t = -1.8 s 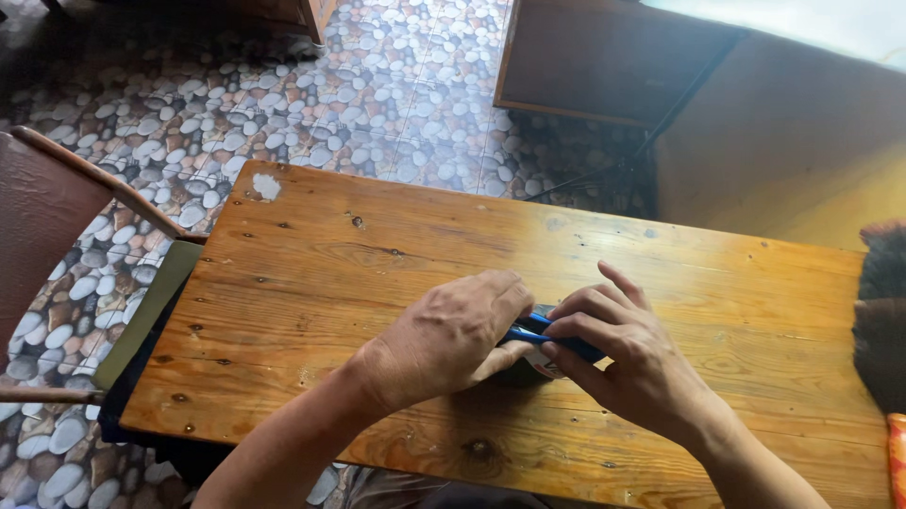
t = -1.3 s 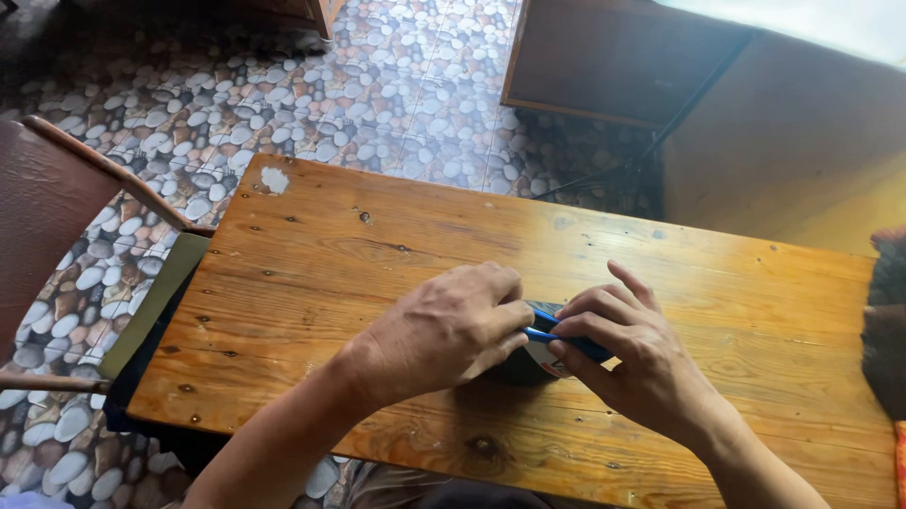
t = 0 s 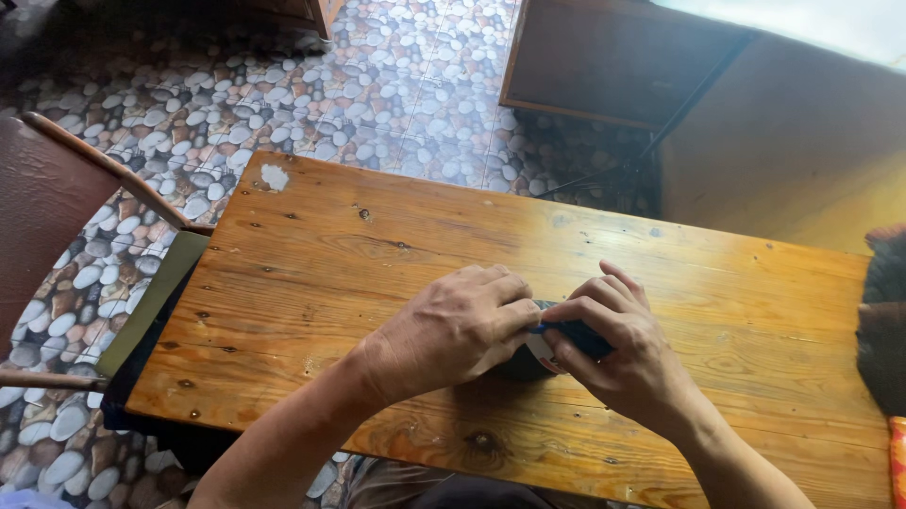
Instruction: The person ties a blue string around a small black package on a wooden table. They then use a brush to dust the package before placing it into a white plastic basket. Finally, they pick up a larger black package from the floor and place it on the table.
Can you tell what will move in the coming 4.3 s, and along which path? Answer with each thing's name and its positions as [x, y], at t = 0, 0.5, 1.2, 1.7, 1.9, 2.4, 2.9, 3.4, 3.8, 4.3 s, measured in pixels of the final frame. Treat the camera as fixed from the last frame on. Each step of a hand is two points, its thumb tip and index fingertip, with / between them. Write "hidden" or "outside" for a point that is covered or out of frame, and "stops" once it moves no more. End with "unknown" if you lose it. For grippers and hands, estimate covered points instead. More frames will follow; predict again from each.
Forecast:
small black VISION pouch with blue zipper: [534, 352] [531, 351] [536, 348] [529, 351] [527, 346] [515, 344] [521, 346] [522, 350] [524, 350] [539, 348]
left hand: [530, 334]/[539, 319] [530, 331]/[528, 322] [529, 331]/[516, 315] [531, 330]/[527, 313] [505, 322]/[525, 293] [482, 324]/[481, 307] [489, 304]/[496, 305] [510, 305]/[520, 302] [512, 295]/[530, 302] [552, 308]/[550, 313]
right hand: [550, 337]/[546, 322] [549, 338]/[541, 320] [535, 334]/[537, 309] [533, 332]/[539, 317] [534, 330]/[536, 316] [534, 330]/[537, 315] [536, 331]/[540, 317] [535, 331]/[541, 316] [538, 328]/[543, 307] [556, 324]/[573, 285]

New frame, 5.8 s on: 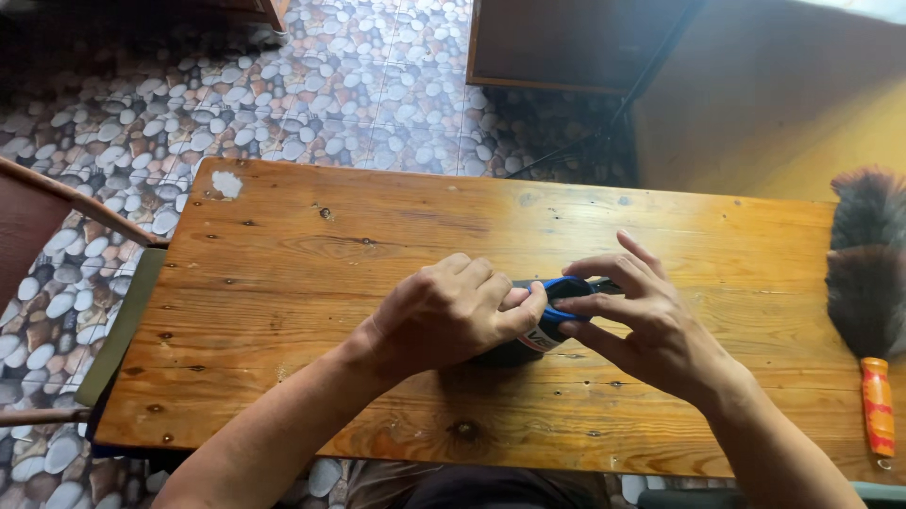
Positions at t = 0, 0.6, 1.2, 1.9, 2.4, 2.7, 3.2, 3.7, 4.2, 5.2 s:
small black VISION pouch with blue zipper: [521, 334] [532, 340] [536, 340] [534, 336] [534, 336] [535, 334] [563, 257] [571, 254] [568, 249] [555, 246]
feather duster with orange handle: [868, 290] [868, 290] [868, 290] [868, 290] [868, 290] [868, 290] [868, 290] [857, 279] [594, 270] [653, 145]
left hand: [521, 290]/[534, 290] [547, 286]/[556, 290] [559, 292]/[572, 296] [574, 290]/[584, 292] [575, 288]/[592, 293] [582, 292]/[612, 280] [541, 320]/[545, 246] [538, 289]/[510, 219] [523, 280]/[491, 224] [532, 257]/[477, 219]
right hand: [566, 327]/[558, 312] [569, 322]/[580, 307] [575, 320]/[585, 314] [584, 324]/[592, 310] [585, 317]/[605, 264] [577, 314]/[575, 279] [641, 262]/[636, 269] [860, 366]/[882, 360] [674, 410]/[668, 359] [606, 257]/[627, 250]

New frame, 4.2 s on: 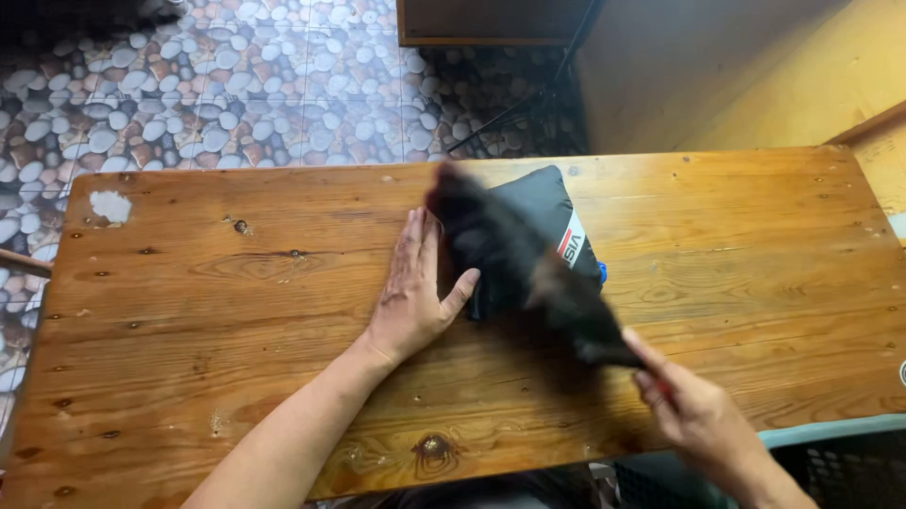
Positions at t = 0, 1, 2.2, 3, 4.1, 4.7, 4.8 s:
small black VISION pouch with blue zipper: [518, 238] [504, 237] [492, 287] [411, 254] [427, 255] [601, 301] [667, 329]
feather duster with orange handle: [545, 280] [592, 142] [618, 257] [502, 272] [683, 198] [701, 218] [701, 218]
left hand: [474, 278]/[432, 218] [480, 254]/[417, 212] [440, 302]/[466, 305] [376, 234]/[382, 216] [356, 234]/[380, 210] [527, 282]/[541, 258] [581, 306]/[616, 295]
right hand: [642, 389]/[632, 338] [560, 245]/[581, 233] [671, 375]/[668, 320] [596, 387]/[589, 337] [714, 282]/[726, 264] [701, 334]/[685, 290] [762, 360]/[740, 342]

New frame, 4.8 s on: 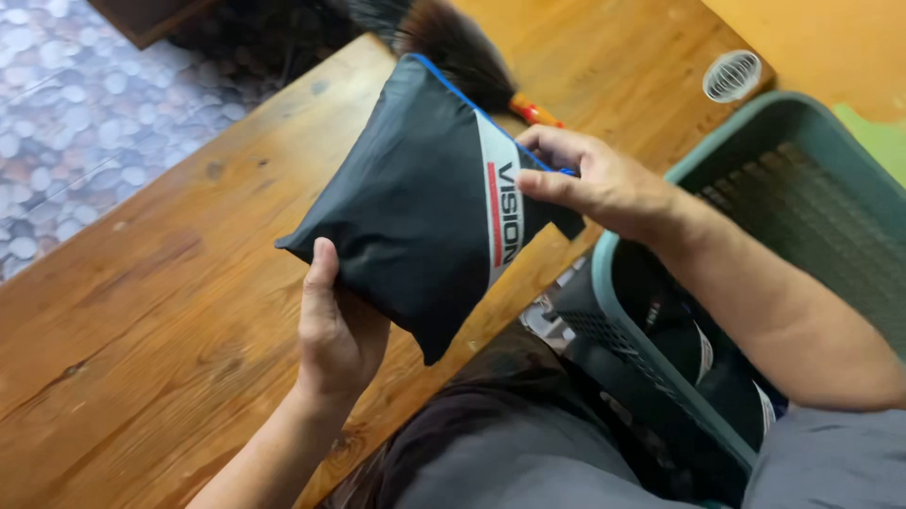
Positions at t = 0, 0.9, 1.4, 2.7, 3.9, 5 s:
small black VISION pouch with blue zipper: [422, 205] [811, 256] [694, 369] hidden hidden hidden
feather duster with orange handle: [460, 57] [460, 57] [460, 57] [440, 50] hidden hidden
left hand: [320, 241]/[359, 204] [731, 292]/[710, 267] [721, 299]/[706, 298] [270, 395]/[264, 375] outside outside
right hand: [514, 178]/[503, 169] [833, 252]/[795, 232] [728, 364]/[704, 352] [539, 179]/[531, 163] outside outside

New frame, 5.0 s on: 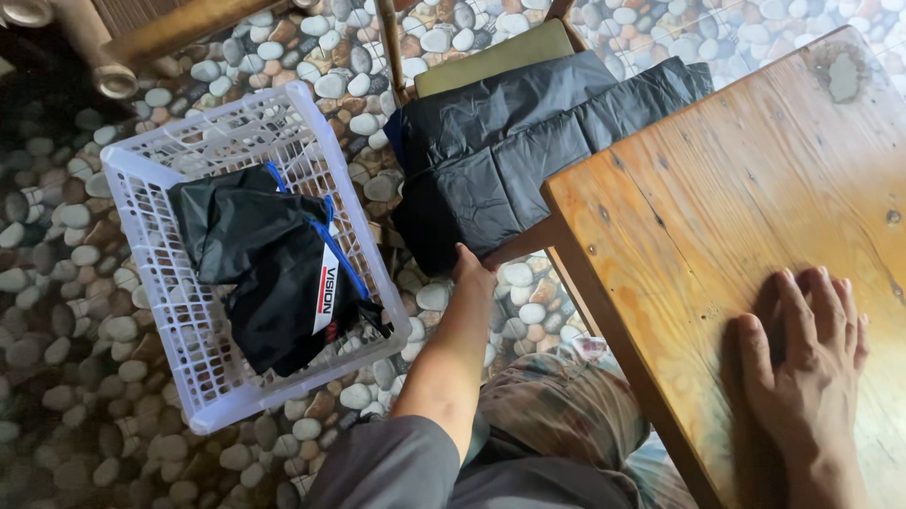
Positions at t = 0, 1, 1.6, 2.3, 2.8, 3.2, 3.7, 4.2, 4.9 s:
long folded black raincoat: [531, 167] [534, 159] [534, 145] [451, 56] [887, 50] outside outside outside outside
left hand: [457, 243]/[467, 260] [433, 231]/[434, 231] [463, 201]/[438, 186] [550, 246]/[480, 169] unknown
right hand: [744, 327]/[783, 277] [572, 308]/[567, 282] [506, 296]/[513, 272] [501, 232]/[538, 176] outside unknown

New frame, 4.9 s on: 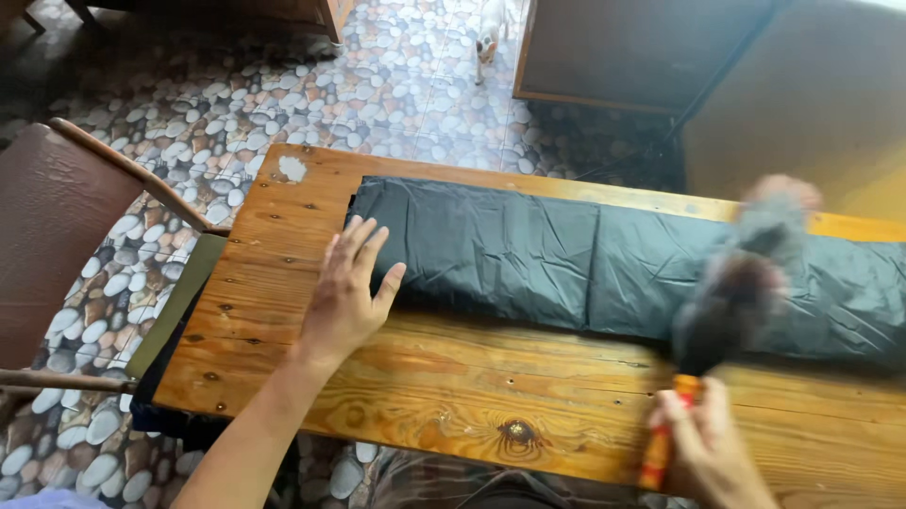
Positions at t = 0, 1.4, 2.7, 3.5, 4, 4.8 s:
feather duster with orange handle: [736, 300] [833, 300] outside outside stops
long folded black raincoat: [623, 269] [623, 269] [588, 271] [595, 265] [545, 279] [542, 286]
left hand: [402, 271]/[386, 233] [440, 306]/[435, 253] [363, 225]/[318, 203] [344, 198]/[337, 197] [319, 207]/[320, 204] [328, 213]/[321, 205]
right hand: [669, 403]/[675, 391] [811, 438]/[840, 400] outside [887, 273]/outside outside outside

